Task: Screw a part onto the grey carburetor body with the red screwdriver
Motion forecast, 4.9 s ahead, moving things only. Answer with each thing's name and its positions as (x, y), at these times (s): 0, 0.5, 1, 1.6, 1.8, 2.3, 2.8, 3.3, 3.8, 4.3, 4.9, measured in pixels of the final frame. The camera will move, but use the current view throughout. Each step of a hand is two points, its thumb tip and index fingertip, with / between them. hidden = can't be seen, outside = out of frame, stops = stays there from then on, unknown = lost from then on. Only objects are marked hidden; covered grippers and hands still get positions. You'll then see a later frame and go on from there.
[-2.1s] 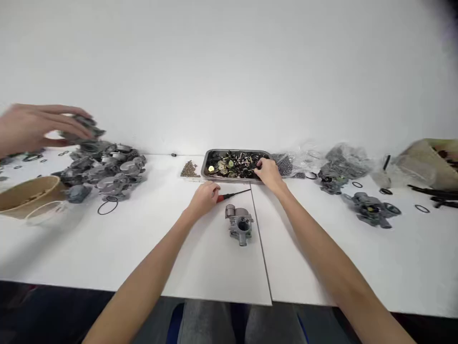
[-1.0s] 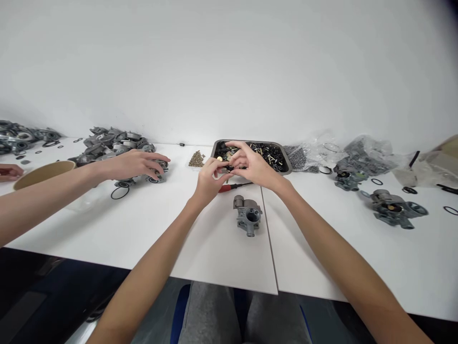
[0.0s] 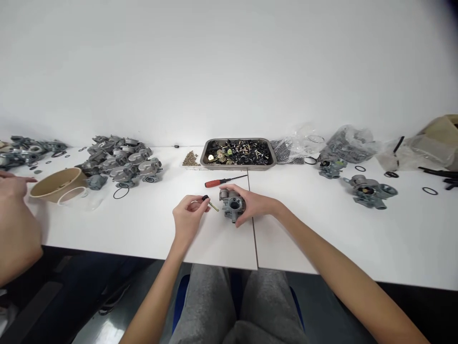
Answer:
red screwdriver: (222, 182) (222, 182) (222, 182) (222, 182) (222, 182) (222, 182) (222, 181) (220, 180) (173, 151) (178, 158) (176, 157)
brass shaft with black lever: (210, 202) (211, 201) (219, 206) stops
left hand: (210, 200)/(204, 200) (213, 198)/(207, 200) (216, 210)/(216, 208) (216, 206)/(216, 207) (216, 207)/(216, 206) (217, 208)/(217, 210) (218, 175)/(218, 173) (218, 182)/(215, 181) (171, 147)/(171, 147) (183, 154)/(182, 156) (181, 153)/(181, 155)
right hand: (236, 228)/(219, 188) (236, 228)/(219, 189) (230, 227)/(218, 189) (229, 229)/(215, 189) (229, 229)/(215, 189) (230, 228)/(216, 190) (232, 193)/(224, 181) (238, 181)/(233, 184) (238, 181)/(234, 187) stops

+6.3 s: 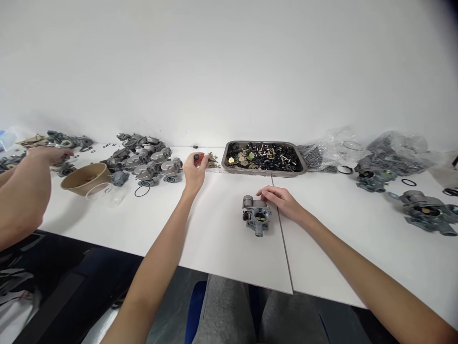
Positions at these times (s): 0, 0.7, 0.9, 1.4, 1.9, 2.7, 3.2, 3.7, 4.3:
red screwdriver: (201, 158) (201, 158) (200, 157) (198, 156) (193, 151) (194, 152) (206, 158) stops
round brass plate: hidden hidden hidden hidden hidden (242, 147) (262, 204) (261, 215) (261, 218)
left hand: (207, 155)/(204, 156) (207, 155)/(204, 155) (206, 155)/(203, 154) (205, 153)/(202, 153) (191, 143)/(192, 149) (186, 142)/(190, 151) (201, 146)/(201, 156) (204, 148)/(204, 157) (205, 148)/(205, 157)
right hand: (263, 192)/(259, 198) (262, 192)/(258, 198) (262, 192)/(258, 198) (262, 192)/(258, 198) (240, 158)/(237, 156) (239, 148)/(241, 147) (264, 202)/(257, 202) (262, 215)/(259, 217) (260, 211)/(252, 206)

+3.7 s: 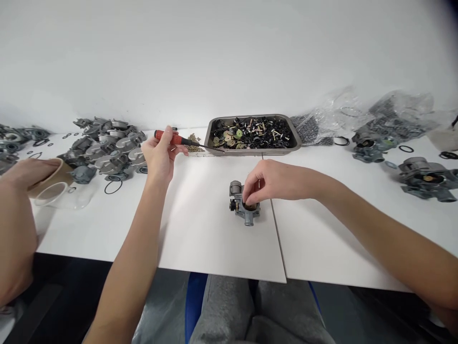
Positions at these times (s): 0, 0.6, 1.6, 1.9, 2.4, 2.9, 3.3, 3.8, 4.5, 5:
red screwdriver: (180, 140) (180, 140) (195, 144) (195, 144) (195, 144) (198, 146) (199, 144) (183, 138) (238, 145) (240, 150)
tiny brass screw: (223, 151) (223, 152) (240, 160) (239, 161) (239, 163) (241, 162) (241, 163) (234, 168) (246, 182) (242, 178)
left hand: (171, 125)/(176, 139) (173, 125)/(177, 138) (184, 126)/(189, 140) (184, 127)/(189, 139) (186, 128)/(191, 140) (191, 131)/(194, 141) (194, 132)/(197, 138) (170, 112)/(180, 128) (260, 104)/(242, 138) (253, 102)/(245, 150)
right hand: (250, 203)/(246, 206) (248, 198)/(239, 193) (235, 168)/(236, 168) (237, 166)/(237, 168) (238, 167)/(237, 169) (239, 167)/(239, 168) (239, 168)/(240, 169) (267, 207)/(230, 177) (258, 219)/(228, 204) (257, 219)/(228, 203)

